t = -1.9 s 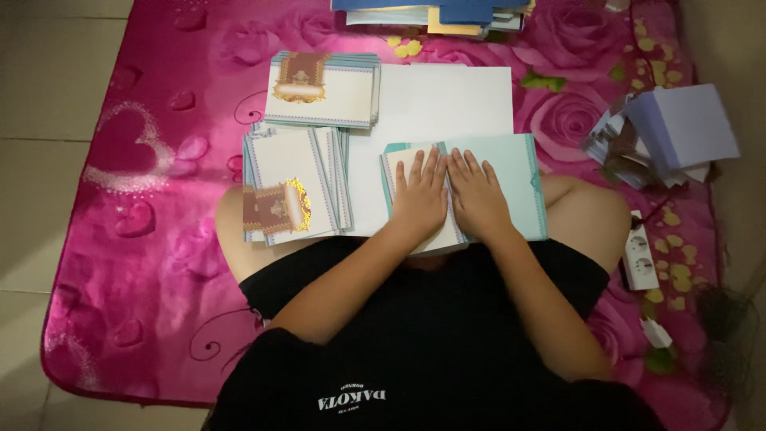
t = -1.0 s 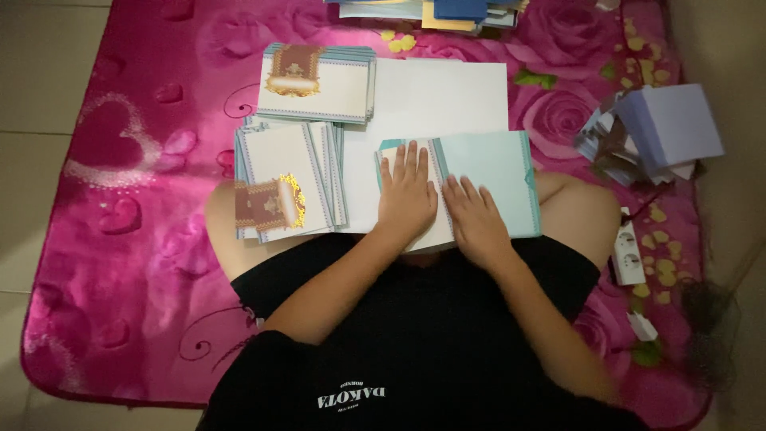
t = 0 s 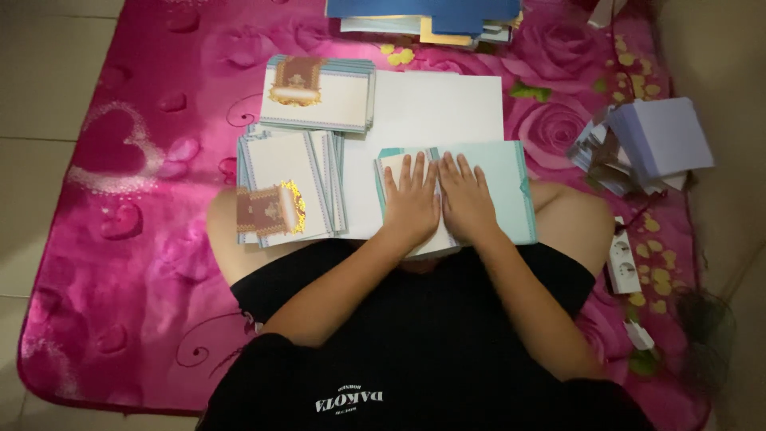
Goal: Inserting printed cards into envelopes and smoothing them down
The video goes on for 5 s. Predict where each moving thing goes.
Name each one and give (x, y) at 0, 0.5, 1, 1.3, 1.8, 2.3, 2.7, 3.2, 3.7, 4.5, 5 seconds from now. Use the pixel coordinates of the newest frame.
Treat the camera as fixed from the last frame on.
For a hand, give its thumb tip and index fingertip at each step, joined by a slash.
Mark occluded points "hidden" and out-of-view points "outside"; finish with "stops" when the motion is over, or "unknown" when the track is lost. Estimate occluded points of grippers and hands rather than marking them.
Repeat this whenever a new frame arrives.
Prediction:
cream printed folding card: (418, 202) (420, 203) (419, 204) (417, 201) (418, 200) (415, 198) (399, 203) (301, 185) (291, 179) stops
stack of teal unfolded cards: (481, 194) (481, 194) (481, 194) (481, 194) (481, 194) (481, 194) (481, 194) (481, 194) (462, 189) (473, 180) (454, 169)
left hand: (435, 197)/(433, 164) (440, 171)/(440, 145) (433, 191)/(428, 160) (435, 191)/(430, 159) (442, 194)/(443, 163) (468, 252)/(448, 208) (406, 243)/(436, 217) (286, 205)/(281, 185) (429, 206)/(416, 175) (399, 194)/(388, 183) (395, 183)/(388, 178)
right hand: (443, 195)/(439, 162) (457, 220)/(453, 189) (455, 212)/(447, 183) (446, 192)/(436, 162) (460, 224)/(453, 195) (486, 183)/(475, 173) (483, 184)/(485, 164) (477, 185)/(476, 171) (515, 188)/(532, 181) (535, 214)/(541, 186) (510, 202)/(518, 196)

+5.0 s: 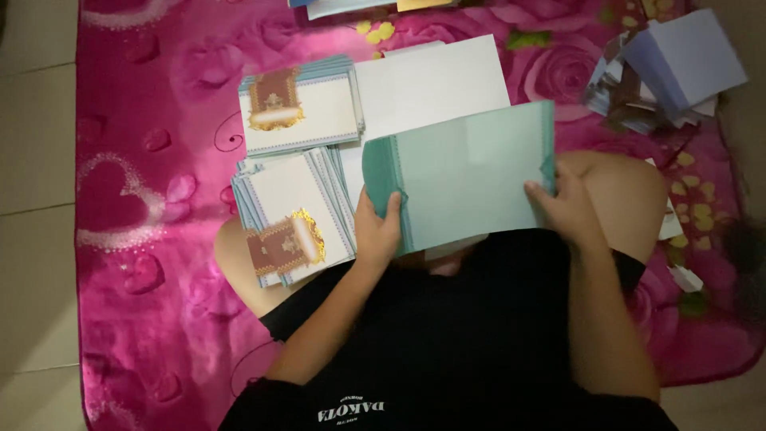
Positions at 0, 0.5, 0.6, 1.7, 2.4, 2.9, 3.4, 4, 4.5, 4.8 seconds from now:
stack of teal unfolded cards: (461, 178) (464, 175) (457, 177) (482, 177) stops
left hand: (398, 194)/(389, 189) (481, 206)/(485, 168) (475, 201)/(471, 163) (415, 170)/(403, 139) (451, 171)/(453, 137) (449, 167)/(442, 133) stops
right hand: (530, 189)/(539, 179) (524, 176)/(538, 158) (522, 183)/(534, 162) (468, 221)/(457, 189) (469, 221)/(458, 187) (475, 230)/(462, 196) (467, 184)/(462, 149) (461, 160)/(457, 126) (463, 169)/(459, 133) (472, 211)/(464, 179)

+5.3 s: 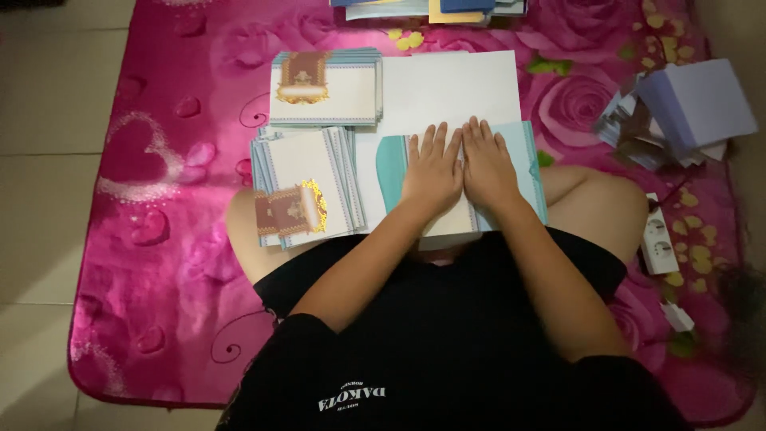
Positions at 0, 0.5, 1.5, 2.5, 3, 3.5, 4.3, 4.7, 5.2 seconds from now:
left hand: (458, 163)/(458, 132) (458, 163)/(459, 131) (459, 160)/(462, 132) (454, 159)/(453, 127) (457, 161)/(457, 128) (454, 159)/(449, 129) (471, 149)/(473, 123) (463, 163)/(465, 133) (459, 155)/(460, 124)
right hand: (466, 160)/(465, 127) (473, 174)/(471, 141) (476, 215)/(472, 182) (468, 160)/(468, 127) (475, 207)/(471, 175) (479, 212)/(470, 180) (483, 214)/(481, 182) (475, 187)/(473, 156) (463, 159)/(465, 127)

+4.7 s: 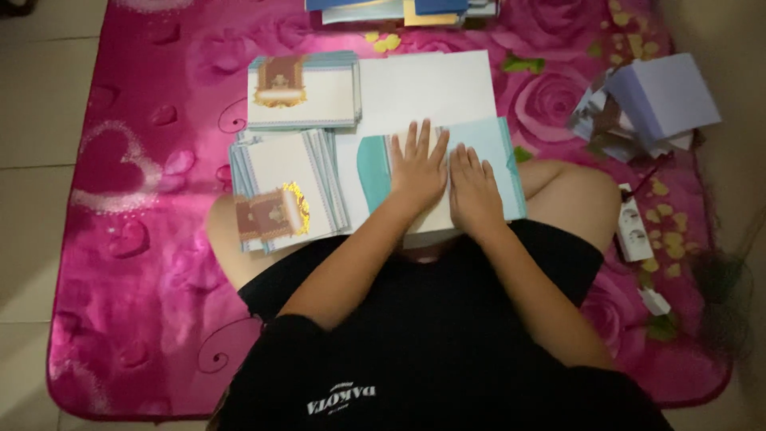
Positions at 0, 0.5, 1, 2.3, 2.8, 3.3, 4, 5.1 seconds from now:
cream printed folding card: (420, 182) (420, 181) (420, 182) (420, 178) (423, 177) (422, 180) (427, 199) (414, 186)
left hand: (444, 160)/(445, 131) (440, 152)/(440, 122) (439, 153)/(437, 123) (446, 153)/(444, 124) (451, 143)/(450, 114) (432, 187)/(438, 153) (440, 187)/(445, 180) (434, 180)/(438, 141)
right hand: (456, 184)/(453, 153) (444, 157)/(445, 125) (456, 185)/(451, 153) (454, 182)/(454, 153) (462, 212)/(457, 175) (461, 192)/(456, 164) (472, 203)/(468, 200) (445, 188)/(440, 161)

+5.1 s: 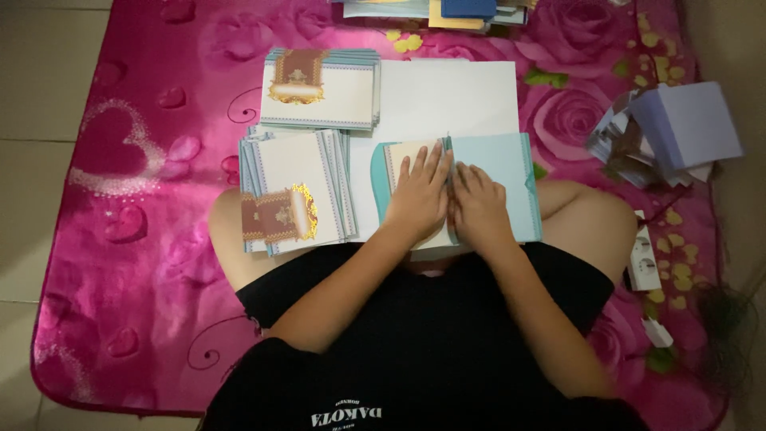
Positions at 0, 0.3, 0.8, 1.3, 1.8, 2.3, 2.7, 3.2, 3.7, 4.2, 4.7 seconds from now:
left hand: (444, 191)/(451, 152) (448, 189)/(450, 157) (453, 165)/(450, 134) (443, 186)/(446, 151) (440, 183)/(437, 148) (448, 180)/(448, 150) (453, 171)/(457, 136) (455, 171)/(458, 141) (447, 193)/(451, 162) (443, 194)/(443, 159) (440, 194)/(438, 163)
right hand: (455, 200)/(451, 172) (466, 217)/(453, 184) (464, 204)/(458, 172) (458, 183)/(453, 152) (458, 174)/(451, 142) (463, 215)/(458, 183) (467, 221)/(462, 188) (465, 199)/(461, 166) (461, 182)/(456, 148) (460, 197)/(457, 162) (472, 239)/(464, 204)

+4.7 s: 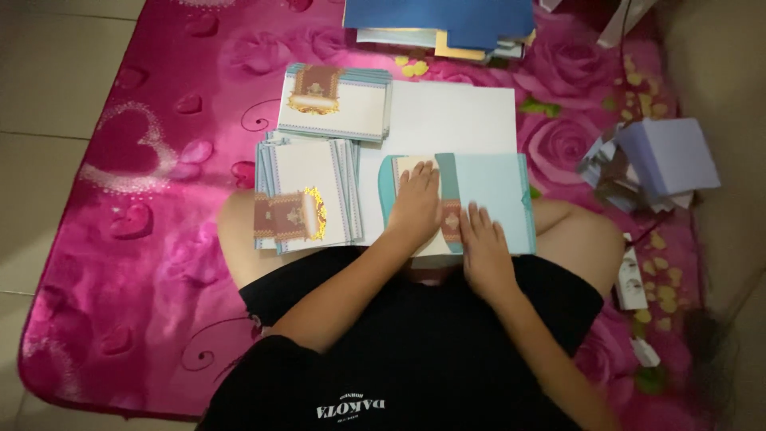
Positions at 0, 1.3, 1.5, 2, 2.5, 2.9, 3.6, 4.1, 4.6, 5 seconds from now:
left hand: (438, 199)/(437, 170) (444, 200)/(448, 163) (447, 198)/(449, 169) (447, 200)/(447, 170) (447, 200)/(446, 171) (448, 186)/(450, 159) (441, 197)/(438, 164) (437, 194)/(436, 161) (438, 194)/(437, 162) (443, 197)/(442, 165)
right hand: (467, 244)/(461, 210) (460, 228)/(463, 191) (459, 218)/(450, 187) (456, 192)/(453, 158) (464, 220)/(455, 190) (463, 234)/(455, 204) (461, 231)/(450, 201) (462, 225)/(451, 193) (456, 202)/(446, 169) (453, 189)/(445, 160)

